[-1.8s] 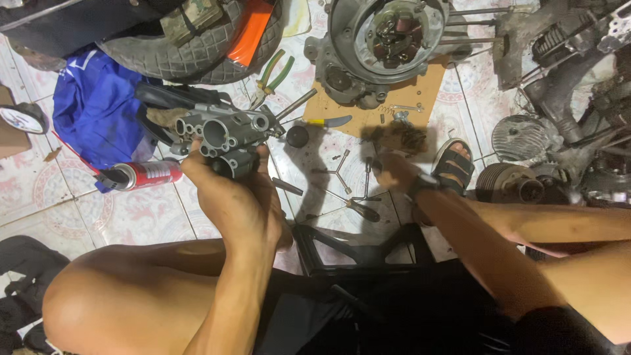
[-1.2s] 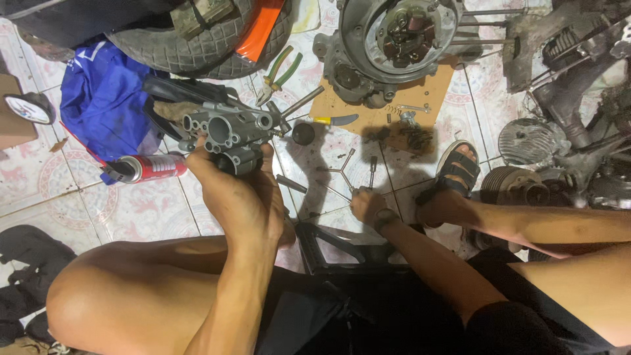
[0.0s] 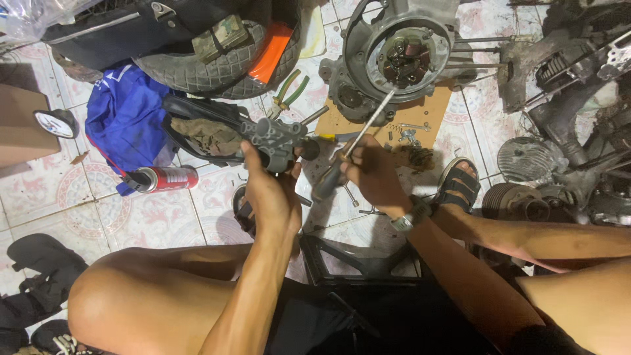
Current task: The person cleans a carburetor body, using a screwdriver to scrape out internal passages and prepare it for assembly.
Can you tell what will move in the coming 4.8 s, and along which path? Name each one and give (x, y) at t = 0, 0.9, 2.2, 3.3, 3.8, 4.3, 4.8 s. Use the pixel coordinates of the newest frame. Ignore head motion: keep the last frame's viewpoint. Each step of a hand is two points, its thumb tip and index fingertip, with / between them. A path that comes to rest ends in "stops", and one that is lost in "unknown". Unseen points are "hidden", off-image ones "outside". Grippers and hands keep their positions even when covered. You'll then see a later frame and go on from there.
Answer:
grey metal carburetor body: (273, 143) (284, 146) (259, 141) (284, 148) (294, 154) (299, 159) (292, 133)
long screwdriver with black and orange handle: (353, 145) (355, 175) (330, 172) (349, 183) (347, 188) (352, 179) (383, 138)
left hand: (246, 142)/(273, 143) (254, 147)/(275, 153) (227, 147)/(257, 136) (255, 152)/(279, 148) (268, 157)/(293, 161) (274, 161)/(289, 179) (269, 138)/(276, 158)
right hand: (343, 171)/(344, 159) (352, 181)/(337, 178) (398, 178)/(381, 164) (402, 185)/(406, 181) (379, 191)/(377, 188) (363, 153)/(361, 172) (377, 142)/(353, 124)

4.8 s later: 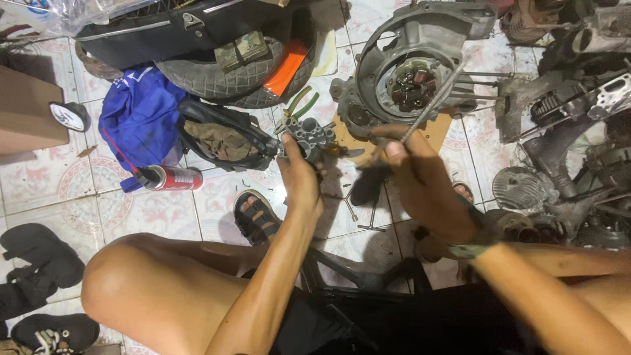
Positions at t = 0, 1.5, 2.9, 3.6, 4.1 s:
long screwdriver with black and orange handle: (396, 146) (379, 174) stops
left hand: (286, 140)/(287, 161) (289, 125)/(300, 133) (286, 118)/(291, 131) stops
right hand: (391, 150)/(369, 132) (390, 196)/(383, 178) (395, 186)/(395, 171) (389, 202)/(394, 170) (396, 189)/(390, 173)

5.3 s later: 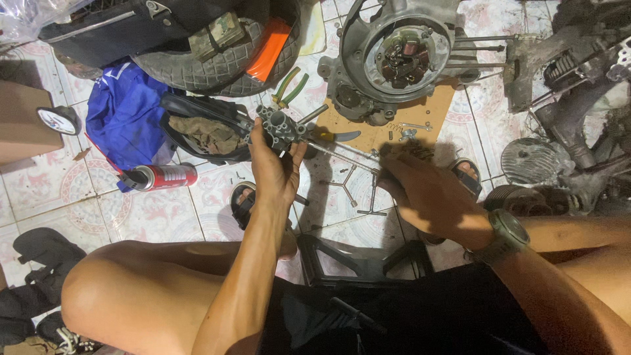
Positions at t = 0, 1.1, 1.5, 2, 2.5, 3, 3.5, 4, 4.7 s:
right hand: (380, 185)/(377, 172) (384, 192)/(387, 173) (379, 197)/(380, 172) (383, 193)/(383, 173) (382, 195)/(384, 172) (376, 198)/(378, 173) (386, 188)/(380, 176) stops

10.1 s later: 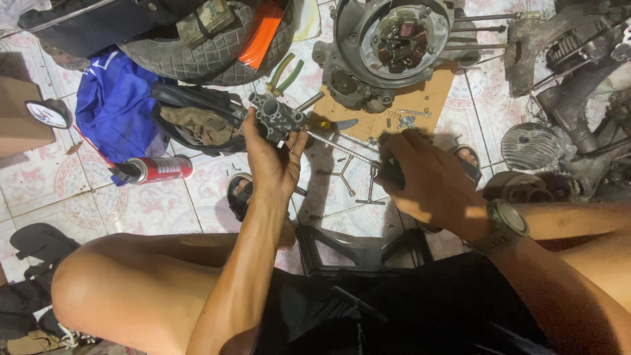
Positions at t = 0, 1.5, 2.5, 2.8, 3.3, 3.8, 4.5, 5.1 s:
left hand: (253, 112)/(274, 119) (255, 113)/(262, 119) (247, 112)/(273, 115) (246, 110)/(272, 111) (244, 113)/(268, 113) (244, 112)/(271, 110) (242, 111)/(265, 108) (244, 111)/(251, 112)
right hand: (381, 182)/(389, 162) (374, 177)/(385, 168) (378, 186)/(377, 177) (372, 184)/(373, 174) (373, 181)/(372, 173) (372, 198)/(378, 179) (371, 197)/(382, 172) (382, 178)/(374, 184)

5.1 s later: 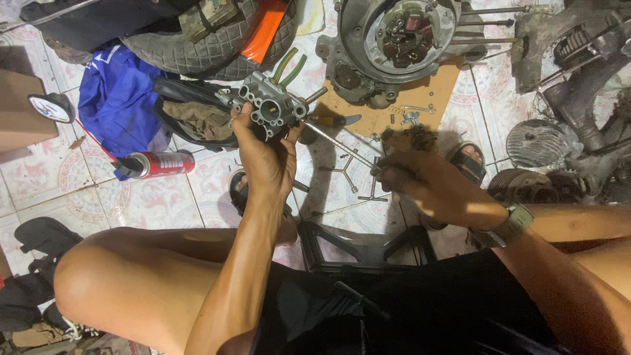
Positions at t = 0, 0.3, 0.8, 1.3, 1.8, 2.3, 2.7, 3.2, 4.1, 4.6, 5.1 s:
grey metal carburetor body: (270, 105) (270, 105) (270, 105) (270, 105) (270, 106) (274, 104) (329, 136) (332, 149) (329, 158) (333, 159) (334, 159)
long screwdriver with black and orange handle: (367, 163) (367, 164) (364, 169) (367, 168) (366, 172) (375, 159) (396, 124) (381, 125) (385, 128) stops
left hand: (246, 104)/(253, 106) (249, 106)/(254, 107) (248, 107)/(253, 108) (249, 108)/(257, 108) (249, 111)/(260, 106) (244, 107)/(254, 103) (292, 126)/(333, 113) (275, 134)/(330, 121) (249, 157)/(319, 127) (241, 163)/(325, 129) (248, 164)/(329, 127)
right hand: (385, 174)/(377, 180) (368, 190)/(375, 174) (377, 178)/(374, 193) (370, 195)/(380, 183) (376, 184)/(372, 194) (384, 177)/(392, 182) (372, 168)/(371, 150) (369, 177)/(354, 143) (380, 195)/(363, 152) (378, 187)/(364, 146) (375, 181)/(363, 148)

